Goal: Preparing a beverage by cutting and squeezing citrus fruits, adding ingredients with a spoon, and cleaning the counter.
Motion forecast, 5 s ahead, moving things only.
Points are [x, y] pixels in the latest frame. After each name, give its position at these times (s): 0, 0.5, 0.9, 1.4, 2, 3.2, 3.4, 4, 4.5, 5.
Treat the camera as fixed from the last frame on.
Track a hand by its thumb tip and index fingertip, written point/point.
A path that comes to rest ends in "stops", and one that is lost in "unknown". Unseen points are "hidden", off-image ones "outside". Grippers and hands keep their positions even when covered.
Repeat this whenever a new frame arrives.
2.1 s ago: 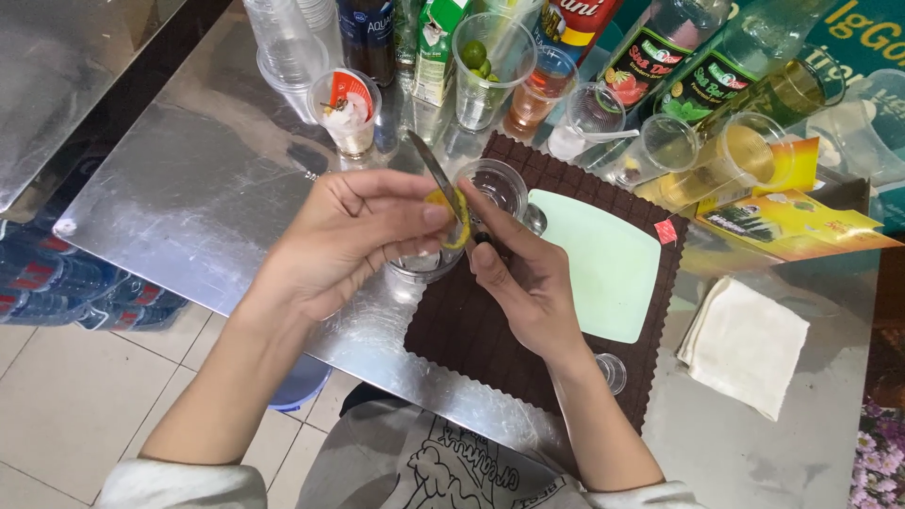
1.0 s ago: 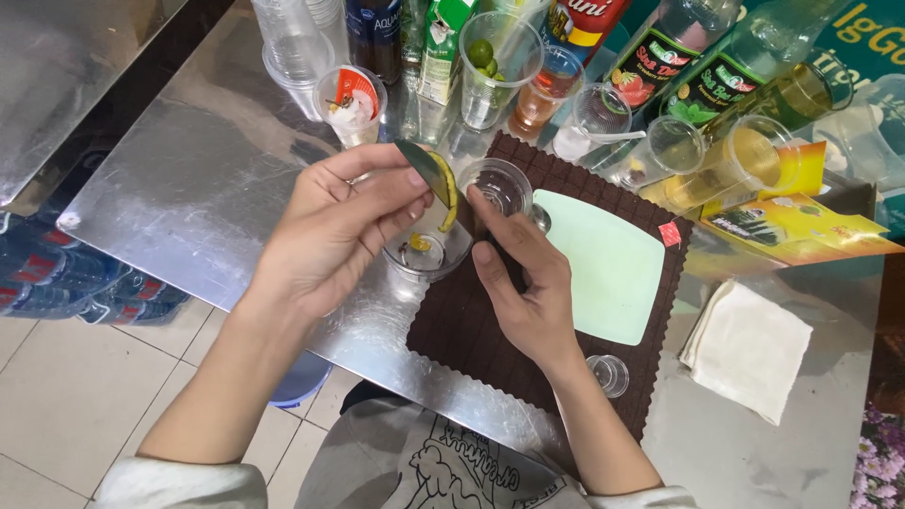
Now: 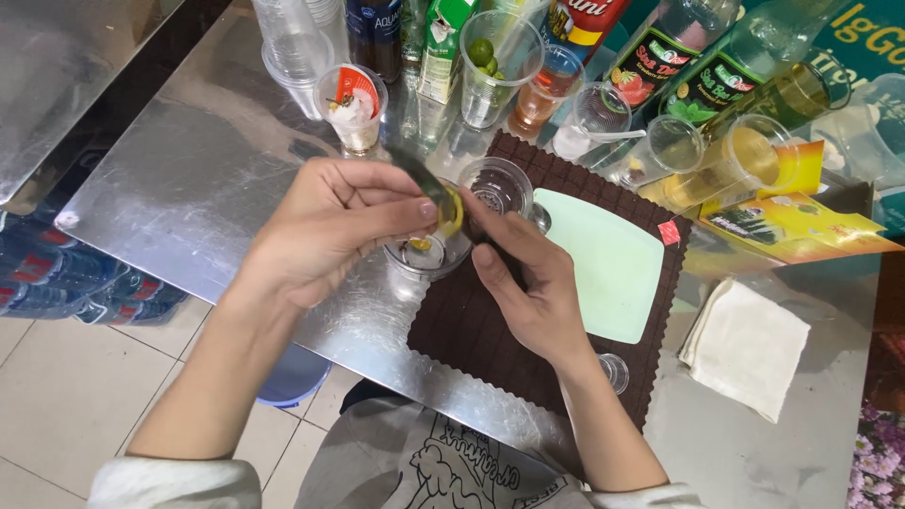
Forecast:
wooden-handled knife: [461, 212] [460, 219] [469, 202] [468, 204] [462, 196] [462, 201] [460, 199] [501, 166] [645, 206] [700, 276]
small orange citrus piece: [447, 209] [449, 225] [454, 195] [451, 171] [454, 176] [438, 192] [438, 194] [427, 190] [480, 223] [604, 303]
green citrus peel strip: [457, 221] [456, 231] [460, 211] [462, 218] [449, 216] [442, 242] [440, 237] [498, 209] [625, 247] [665, 278]
left hand: [431, 219]/[433, 194] [436, 238]/[452, 202] [451, 216]/[460, 189] [434, 184]/[427, 169] [440, 190]/[441, 180] [439, 204]/[448, 198] [442, 206]/[449, 199] [438, 206]/[437, 191] [483, 243]/[492, 198] [608, 317]/[610, 297]
right hand: [480, 249]/[472, 191] [478, 254]/[465, 201] [481, 237]/[480, 180] [476, 240]/[480, 184] [472, 233]/[479, 179] [480, 236]/[461, 190] [477, 236]/[465, 194] [514, 212]/[520, 175] [645, 246]/[653, 203] [669, 288]/[673, 261]

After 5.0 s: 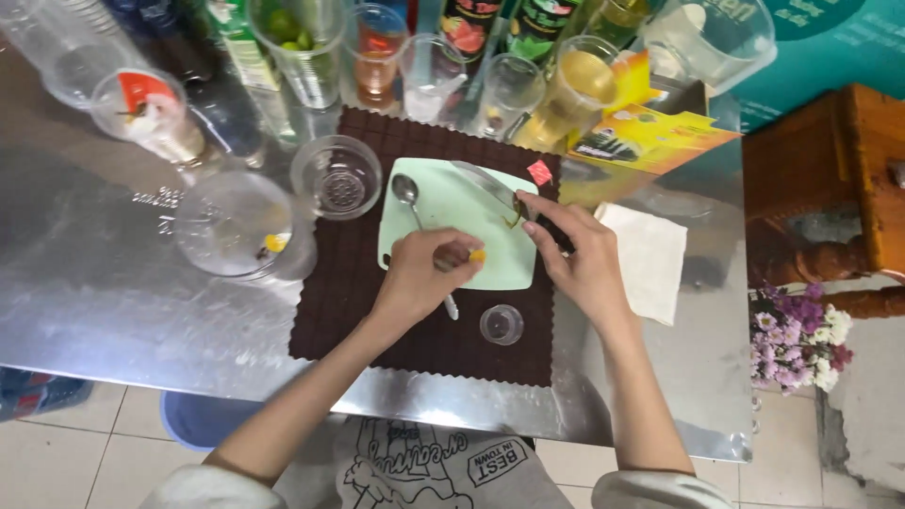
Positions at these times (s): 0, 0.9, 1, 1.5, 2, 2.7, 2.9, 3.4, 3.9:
wooden-handled knife: [518, 206] [533, 216] [529, 219] stops
small orange citrus piece: [477, 256] [484, 236] [484, 236] [481, 239] [441, 192] stops
green citrus peel strip: [515, 216] [462, 205] [451, 215] [445, 250] [432, 236] [495, 230] [501, 231] [494, 231] [492, 236]
left hand: [480, 268]/[481, 248] [472, 224]/[460, 219] [459, 233]/[448, 227] [443, 266]/[433, 260] [423, 252]/[426, 249] [485, 236]/[488, 228] [495, 240]/[495, 229] [493, 238]/[490, 231] [493, 251]/[492, 240]
right hand: [522, 225]/[517, 197] [538, 228]/[533, 188] [531, 228]/[528, 192] [477, 252]/[486, 230] [442, 203]/[451, 184] [506, 244]/[508, 236] [510, 238]/[509, 234] [494, 235]/[495, 231] [499, 232]/[494, 243]

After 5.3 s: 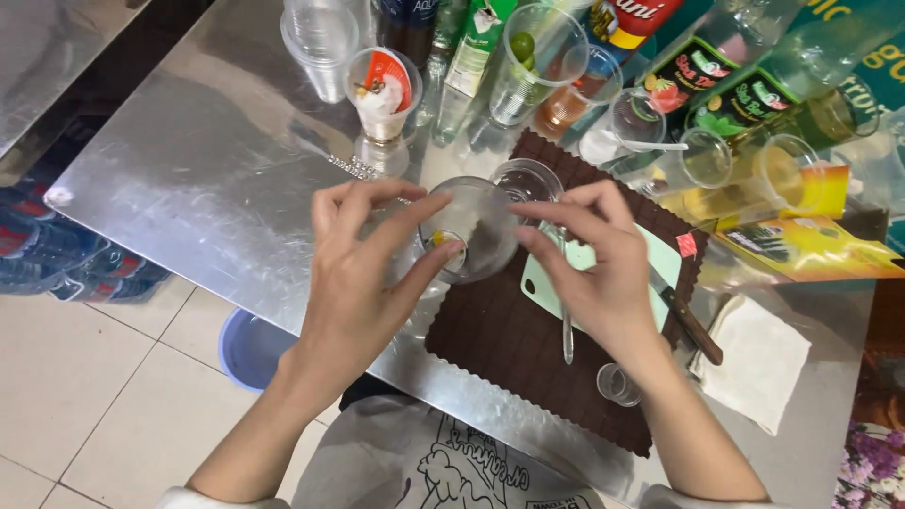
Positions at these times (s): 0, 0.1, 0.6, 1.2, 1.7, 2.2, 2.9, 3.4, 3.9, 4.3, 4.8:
metal spoon: [564, 293] [564, 293] [564, 293] [564, 293] [577, 278] [878, 415] [607, 338] [602, 330] [619, 332] [628, 332] [644, 340]
large clear plastic mixing cup: [465, 233] [465, 233] [465, 233] [465, 233] [464, 232] [533, 324] [557, 335] [582, 340] [605, 347] [614, 339] [627, 350]
tall glass of yellow-green tea: [837, 116] [837, 116] [837, 116] [837, 116] [837, 116] [837, 116] [837, 116] [837, 116] [837, 116] [842, 111] outside
left hand: [457, 243]/[450, 204] [441, 249]/[431, 209] [508, 362]/[503, 305] [506, 371]/[497, 353] [509, 279]/[418, 164] [558, 347]/[542, 265] [589, 381]/[578, 289] [621, 400]/[613, 296] [679, 383]/[631, 291] [670, 348]/[624, 280] [693, 376]/[638, 288]
right hand: [518, 235]/[516, 209] [551, 239]/[555, 212] [595, 365]/[597, 337] [636, 327]/[586, 290] [586, 302]/[588, 306] outside/[826, 399] [666, 353]/[667, 342] outside [791, 124]/[865, 83] [816, 117]/[872, 100] outside

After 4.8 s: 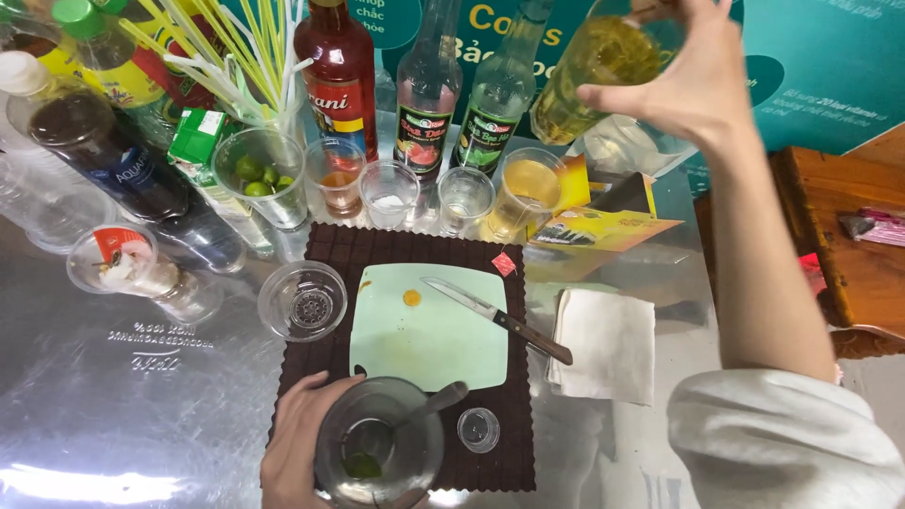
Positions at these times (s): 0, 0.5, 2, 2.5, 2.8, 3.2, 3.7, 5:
metal spoon: [416, 416] [549, 467] [568, 505] outside [386, 487] [363, 480] [382, 487] [420, 474]
large clear plastic mixing cup: [378, 445] [497, 479] [505, 500] outside [338, 501] [321, 489] [341, 499] [404, 461]
tall glass of yellow-green tea: [594, 78] [615, 258] [563, 370] [616, 147] [589, 131] [563, 116] [553, 133] [522, 184]
left hand: [409, 462]/[355, 386] outside/[500, 406] outside/[528, 435] outside/[428, 454] outside/[355, 428] outside/[330, 430] outside/[351, 429] [421, 506]/[389, 404]
right hand: [585, 87]/[639, 9] [616, 311]/[626, 162] [574, 429]/[521, 302] [616, 182]/[653, 94] unknown

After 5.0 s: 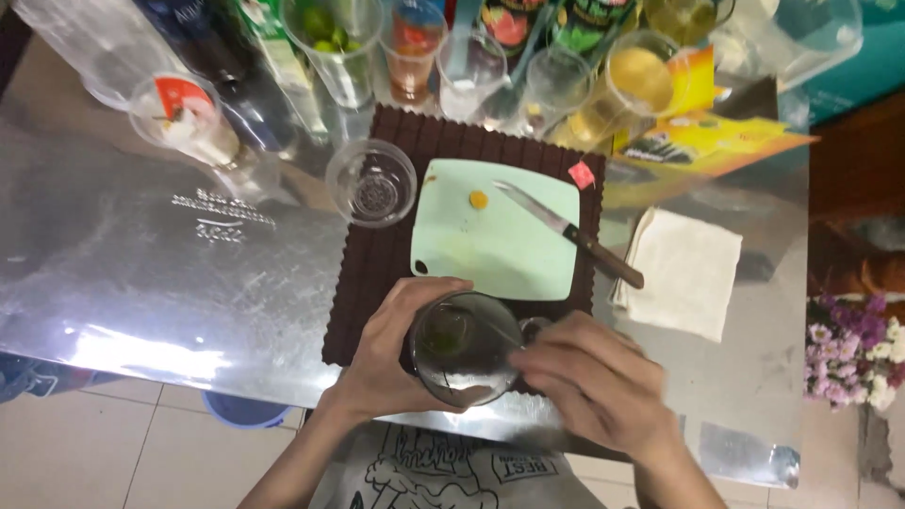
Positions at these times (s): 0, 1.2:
left hand: [484, 388]/[460, 286] [490, 402]/[478, 297]

